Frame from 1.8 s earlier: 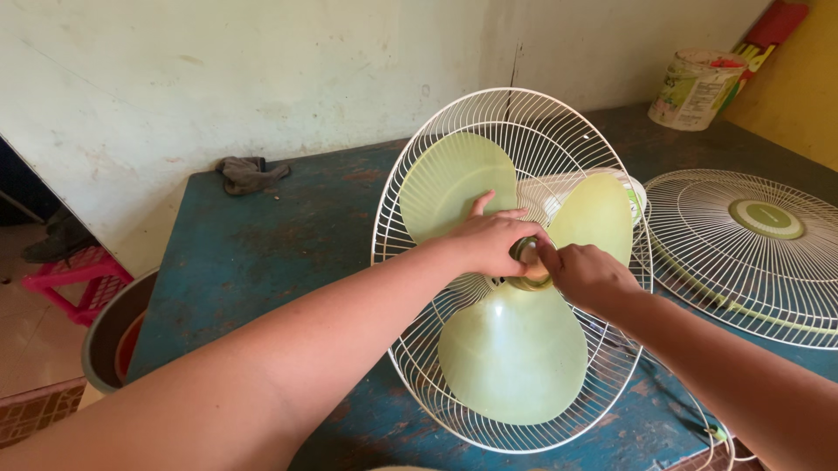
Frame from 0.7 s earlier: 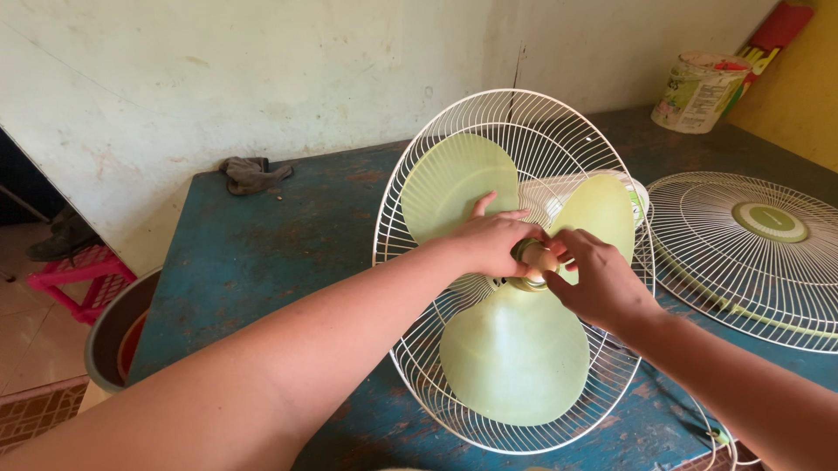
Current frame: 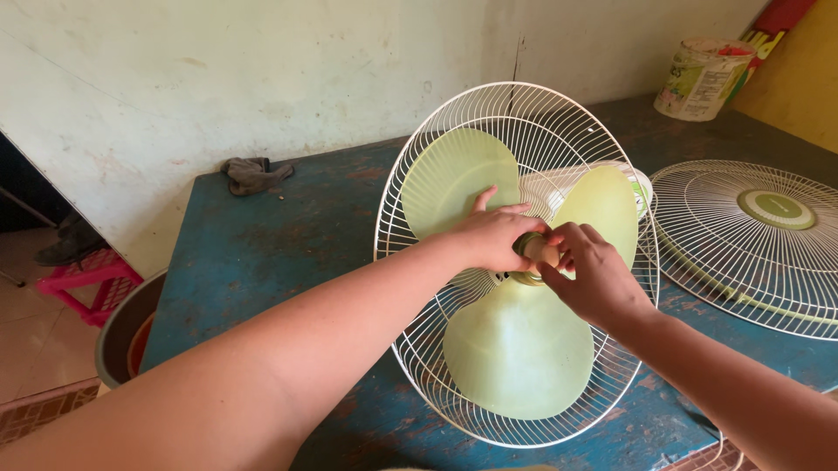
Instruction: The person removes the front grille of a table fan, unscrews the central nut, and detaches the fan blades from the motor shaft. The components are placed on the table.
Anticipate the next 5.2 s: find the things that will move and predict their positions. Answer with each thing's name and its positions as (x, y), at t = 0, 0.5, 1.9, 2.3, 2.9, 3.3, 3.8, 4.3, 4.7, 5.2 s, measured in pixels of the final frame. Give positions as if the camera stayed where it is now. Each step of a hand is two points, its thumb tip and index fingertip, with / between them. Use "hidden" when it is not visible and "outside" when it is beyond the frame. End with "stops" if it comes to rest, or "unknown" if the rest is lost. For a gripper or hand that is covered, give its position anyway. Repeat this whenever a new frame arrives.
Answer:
left hand: (533, 272)/(545, 233) (529, 278)/(545, 236) (532, 277)/(545, 233) (532, 275)/(548, 239) (528, 268)/(547, 235) (527, 275)/(545, 236) (526, 272)/(548, 241) (527, 260)/(549, 243) (524, 250)/(544, 234) (524, 251)/(546, 239)
right hand: (539, 266)/(551, 242) (534, 268)/(545, 227) (543, 272)/(553, 253) (540, 262)/(539, 263) (539, 254)/(560, 256) (539, 280)/(555, 254) (533, 257)/(559, 284) (535, 246)/(560, 271) (541, 272)/(553, 251) (534, 268)/(567, 262)

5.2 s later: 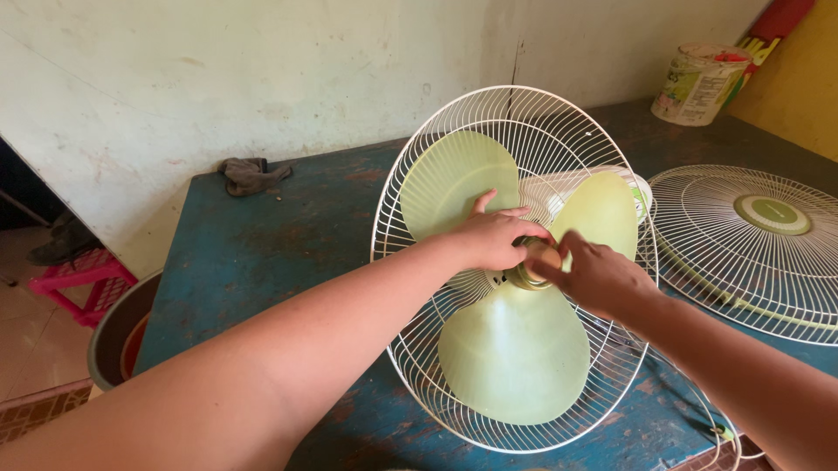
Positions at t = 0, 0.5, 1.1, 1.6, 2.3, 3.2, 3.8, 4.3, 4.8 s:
right hand: (535, 270)/(568, 264) (539, 254)/(557, 268) (535, 265)/(552, 248) (537, 261)/(569, 257) (536, 261)/(570, 256) (538, 273)/(557, 248) (540, 273)/(563, 254) (540, 266)/(568, 256) (532, 251)/(557, 278)

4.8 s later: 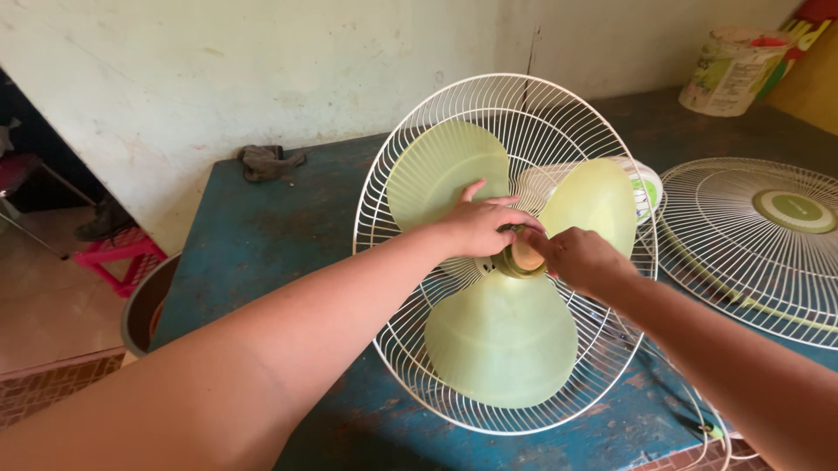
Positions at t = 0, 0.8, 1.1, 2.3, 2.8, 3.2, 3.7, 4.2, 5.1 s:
cream plastic blade nut: (526, 251) (532, 251) (536, 250) (532, 251) (533, 252) (536, 253) (614, 212) (694, 182) (672, 177)
left hand: (515, 240)/(539, 232) (517, 235)/(544, 233) (517, 236)/(543, 229) (514, 237)/(541, 234) (517, 244)/(543, 236) (519, 248)/(538, 235) (527, 228)/(548, 220) (599, 196)/(613, 183) (644, 183)/(636, 162)
right hand: (521, 240)/(547, 268) (531, 243)/(553, 270) (527, 262)/(557, 241) (540, 235)/(552, 267) (552, 268)/(544, 266) (544, 235)/(548, 273) (639, 196)/(605, 237) (724, 202)/(652, 195) (702, 209)/(645, 176)

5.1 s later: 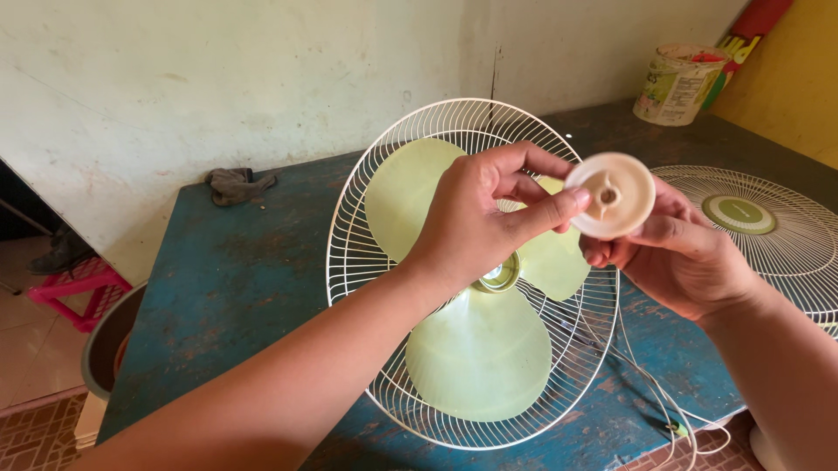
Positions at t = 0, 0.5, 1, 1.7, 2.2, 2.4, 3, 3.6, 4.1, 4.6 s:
cream plastic blade nut: (609, 196) (588, 200) (574, 210) (594, 209) (636, 214) (650, 218) (718, 240) (690, 325) (676, 335) (673, 334)
left hand: (582, 204)/(576, 185) (559, 209)/(560, 194) (542, 201)/(557, 182) (561, 222)/(566, 218) (600, 225)/(605, 218) (612, 229)/(617, 220) (636, 256)/(652, 243) (636, 291)/(648, 282) (616, 289)/(626, 278) (583, 273)/(595, 262)
right hand: (637, 224)/(590, 194) (634, 191)/(581, 200) (615, 211)/(590, 216) (638, 214)/(611, 213) (679, 219)/(651, 215) (694, 225)/(666, 221) (756, 258)/(737, 256) (705, 337)/(697, 335) (682, 343)/(678, 348) (682, 345)/(695, 340)

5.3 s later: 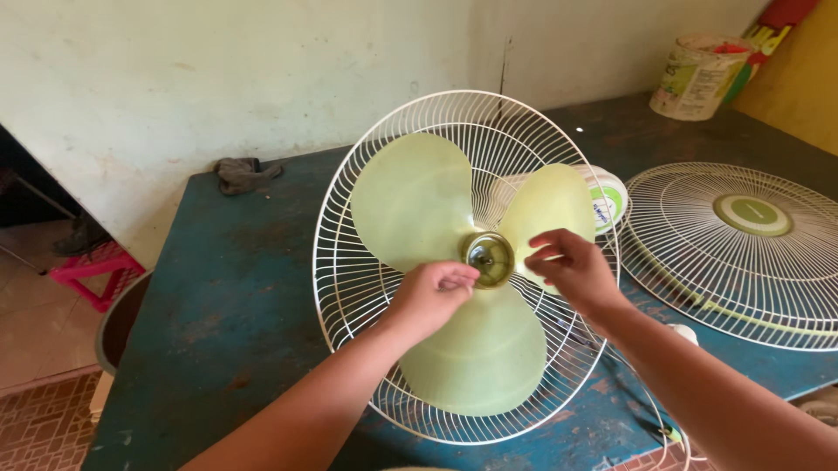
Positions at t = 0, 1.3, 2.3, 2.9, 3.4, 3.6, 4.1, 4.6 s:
left hand: (468, 289)/(475, 277) (448, 257)/(448, 224) (431, 305)/(436, 299) (415, 273)/(413, 237) (413, 263)/(396, 207) (409, 249)/(394, 192) (418, 244)/(414, 215) (413, 265)/(416, 236)
right hand: (529, 262)/(530, 245) (489, 306)/(514, 302) (483, 304)/(476, 229) (474, 301)/(482, 235) (474, 307)/(452, 222) (476, 306)/(494, 228) (494, 287)/(505, 238) (487, 302)/(461, 231)

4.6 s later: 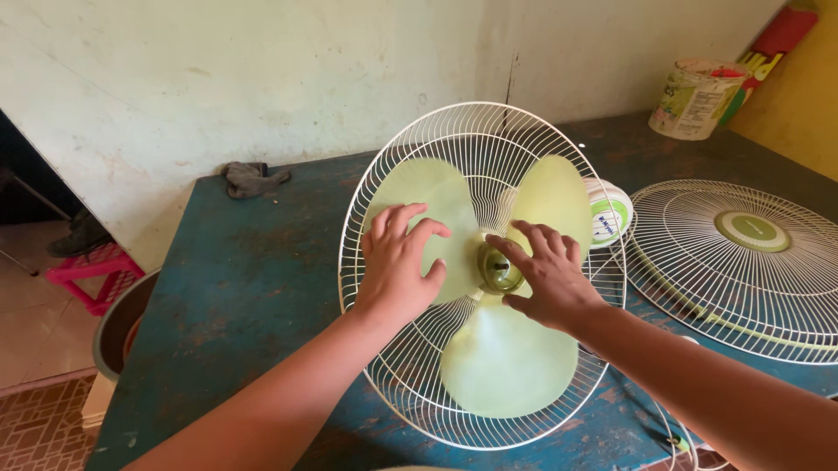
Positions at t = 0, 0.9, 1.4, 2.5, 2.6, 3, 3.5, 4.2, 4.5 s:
left hand: (439, 263)/(444, 235) (475, 321)/(471, 317) (496, 275)/(467, 263) (476, 271)/(465, 253) (480, 271)/(462, 257) (466, 270)/(463, 249) (412, 290)/(418, 265) (408, 282)/(382, 220) (411, 281)/(389, 219)
right hand: (507, 303)/(484, 232) (498, 305)/(495, 240) (494, 288)/(504, 242) (492, 273)/(508, 249) (496, 274)/(514, 245) (503, 283)/(515, 233) (475, 305)/(490, 237) (500, 302)/(527, 261) (495, 290)/(514, 255)

